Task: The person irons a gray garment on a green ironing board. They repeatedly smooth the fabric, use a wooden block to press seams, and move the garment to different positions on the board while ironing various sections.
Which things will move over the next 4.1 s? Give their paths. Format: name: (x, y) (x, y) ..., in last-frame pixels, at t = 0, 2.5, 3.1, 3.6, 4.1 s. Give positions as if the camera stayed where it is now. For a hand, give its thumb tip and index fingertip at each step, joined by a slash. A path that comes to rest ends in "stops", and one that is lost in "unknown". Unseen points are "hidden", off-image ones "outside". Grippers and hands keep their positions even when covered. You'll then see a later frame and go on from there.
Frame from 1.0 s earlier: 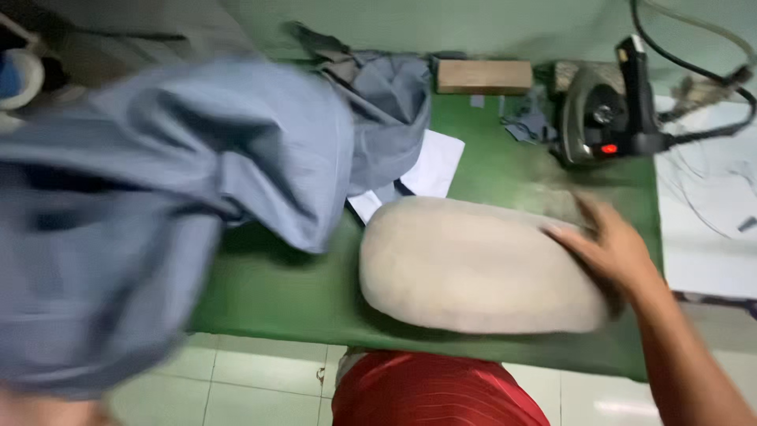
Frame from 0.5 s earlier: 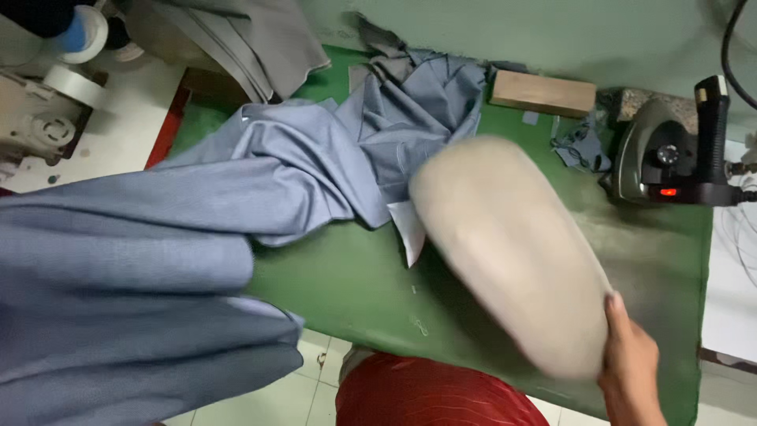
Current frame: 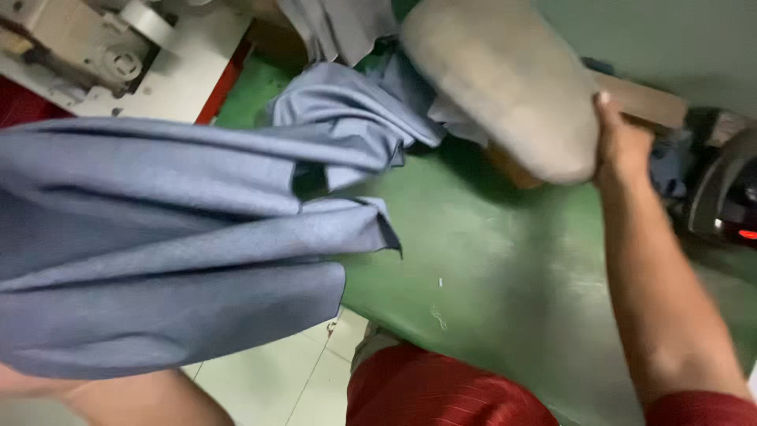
gray garment: hidden (475, 280) (439, 277) (414, 275) (423, 229)
padded beige pressing board: (503, 89) (548, 114) stops

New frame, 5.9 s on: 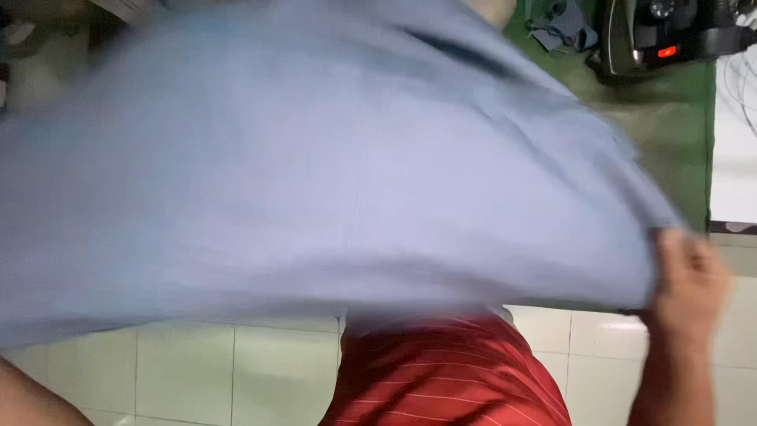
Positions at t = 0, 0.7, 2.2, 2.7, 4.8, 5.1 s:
gray garment: (343, 178) (326, 224) (342, 193) (336, 201) (339, 208) (339, 208)
black steam iron: (656, 30) (656, 30) (656, 30) (656, 30) hidden (724, 196)
right hand: (670, 237)/(668, 264) (547, 295)/(568, 298) (483, 171)/(542, 129) (452, 300)/(463, 256) unknown

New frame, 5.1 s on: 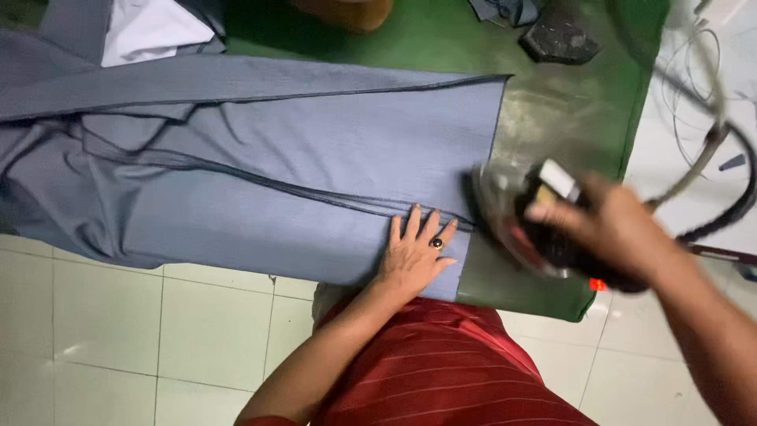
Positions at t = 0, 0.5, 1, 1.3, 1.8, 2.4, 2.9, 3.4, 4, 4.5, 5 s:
gray garment: (231, 166) (231, 166) (231, 166) (231, 166) (231, 166) (231, 166) (231, 166) (231, 166) (260, 173) (252, 171) (252, 171)
black steam iron: (556, 225) (521, 260) (427, 226) (416, 220) (431, 215) (328, 192) (267, 181) (224, 172) (200, 164) (176, 163) (273, 195)
left hand: (455, 266)/(456, 226) (431, 268)/(429, 224) (337, 233)/(317, 196) (318, 226)/(296, 191) (180, 188)/(156, 144) (176, 191)/(148, 143) (171, 189)/(150, 146) (112, 240)/(86, 237) (57, 247)/(70, 247) (103, 210)/(85, 195) (163, 194)/(134, 156)
right hand: (539, 212)/(560, 177) (492, 272)/(520, 263) (393, 250)/(420, 231) (387, 242)/(413, 223) (396, 240)/(433, 225) (273, 215)/(307, 196) (205, 195)/(244, 179) (151, 188)/(190, 167) (107, 178)/(164, 160) (76, 174)/(134, 153) (206, 214)/(249, 193)

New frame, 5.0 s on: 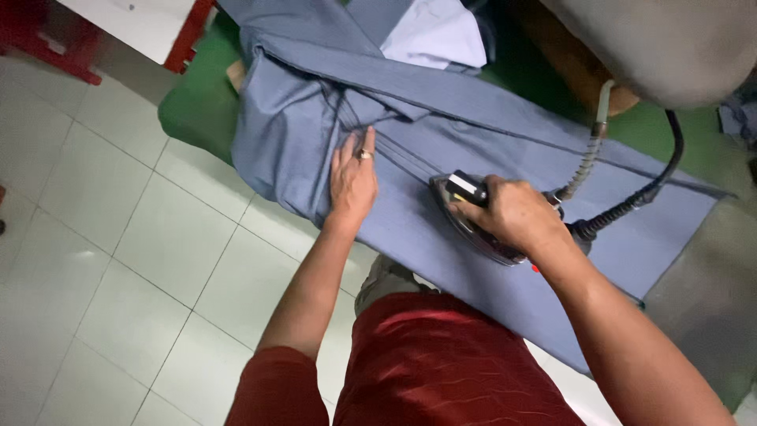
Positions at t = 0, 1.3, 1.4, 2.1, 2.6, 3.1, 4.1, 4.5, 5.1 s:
black steam iron: (503, 219) (571, 262) (530, 234) (438, 167) (408, 176) (534, 242) (558, 275) (553, 278) (657, 336)
wooden pressing block: (237, 76) (237, 76) (237, 76) (237, 76) (233, 89) (440, 156) (437, 175) (447, 192) (544, 251)
right hand: (456, 215)/(487, 210) (533, 266)/(570, 269) (487, 236)/(516, 238) (384, 154)/(413, 156) (365, 163)/(393, 161) (498, 246)/(521, 239) (504, 276)/(542, 273) (544, 273)/(547, 273) (638, 353)/(649, 339)

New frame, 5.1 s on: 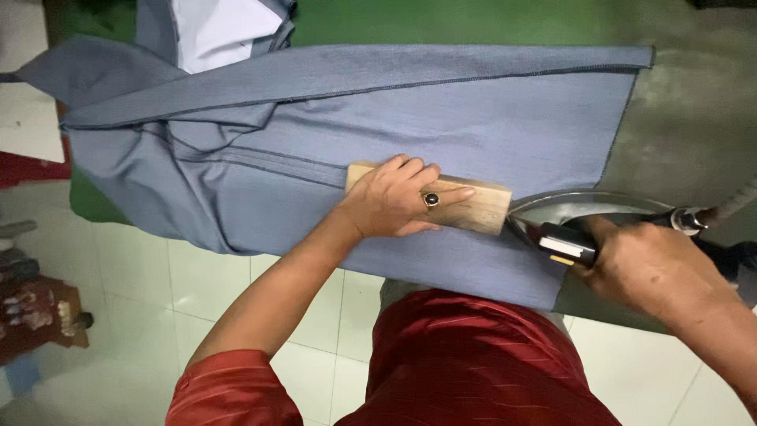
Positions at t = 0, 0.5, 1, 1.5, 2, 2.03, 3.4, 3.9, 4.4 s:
gray garment: (331, 160) (331, 160) (331, 160) (331, 160) (331, 160) (331, 160) (331, 160) (331, 160) (373, 152)
black steam iron: (615, 237) (620, 231) (476, 222) (591, 243) (610, 249) (619, 249) outside outside outside
wooden pressing block: (428, 199) (413, 196) (323, 180) (408, 197) (464, 208) (470, 207) (583, 202) (573, 210) (375, 173)
left hand: (436, 236)/(472, 198) (422, 232)/(454, 194) (332, 218)/(350, 184) (413, 237)/(439, 199) (462, 247)/(497, 208) (467, 248)/(503, 209) (562, 255)/(605, 208) (555, 256)/(612, 208) (366, 212)/(398, 184)
right hand: (577, 272)/(596, 248) (568, 271)/(596, 247) (411, 221)/(449, 218) (551, 226)/(587, 222) (576, 234)/(613, 229) (584, 237)/(620, 232) outside outside (568, 253)/(590, 262)

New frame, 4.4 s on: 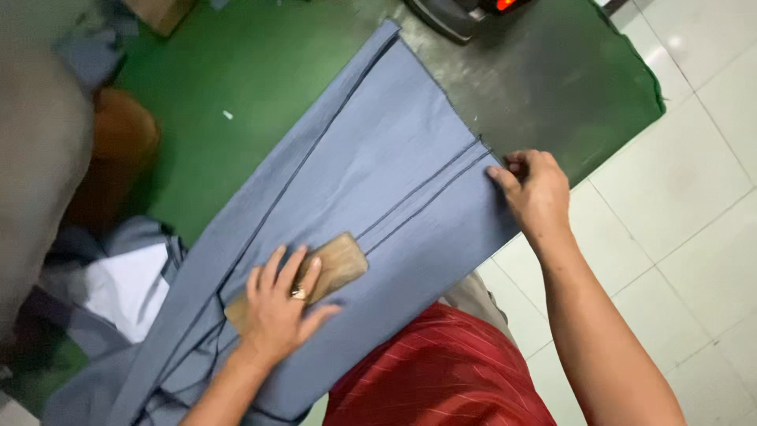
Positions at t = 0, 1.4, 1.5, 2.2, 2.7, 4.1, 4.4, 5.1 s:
gray garment: (307, 248) (316, 247) (322, 244) (317, 236) (312, 243) (287, 261) stops
black steam iron: (467, 14) (467, 14) (467, 14) (467, 14) (467, 14) (467, 14) outside (485, 195)
left hand: (335, 300)/(332, 261) (436, 195)/(459, 174) (434, 196)/(459, 173) (300, 46)/(283, 2) (365, 71)/(353, 72) (445, 167)/(395, 98) (442, 169)/(392, 98) (398, 122)/(391, 85)
right hand: (490, 175)/(510, 164) (518, 308)/(513, 288) (516, 327)/(510, 316) (411, 225)/(434, 168) (409, 225)/(432, 168) (507, 106)/(527, 88) outside (446, 164)/(486, 168)

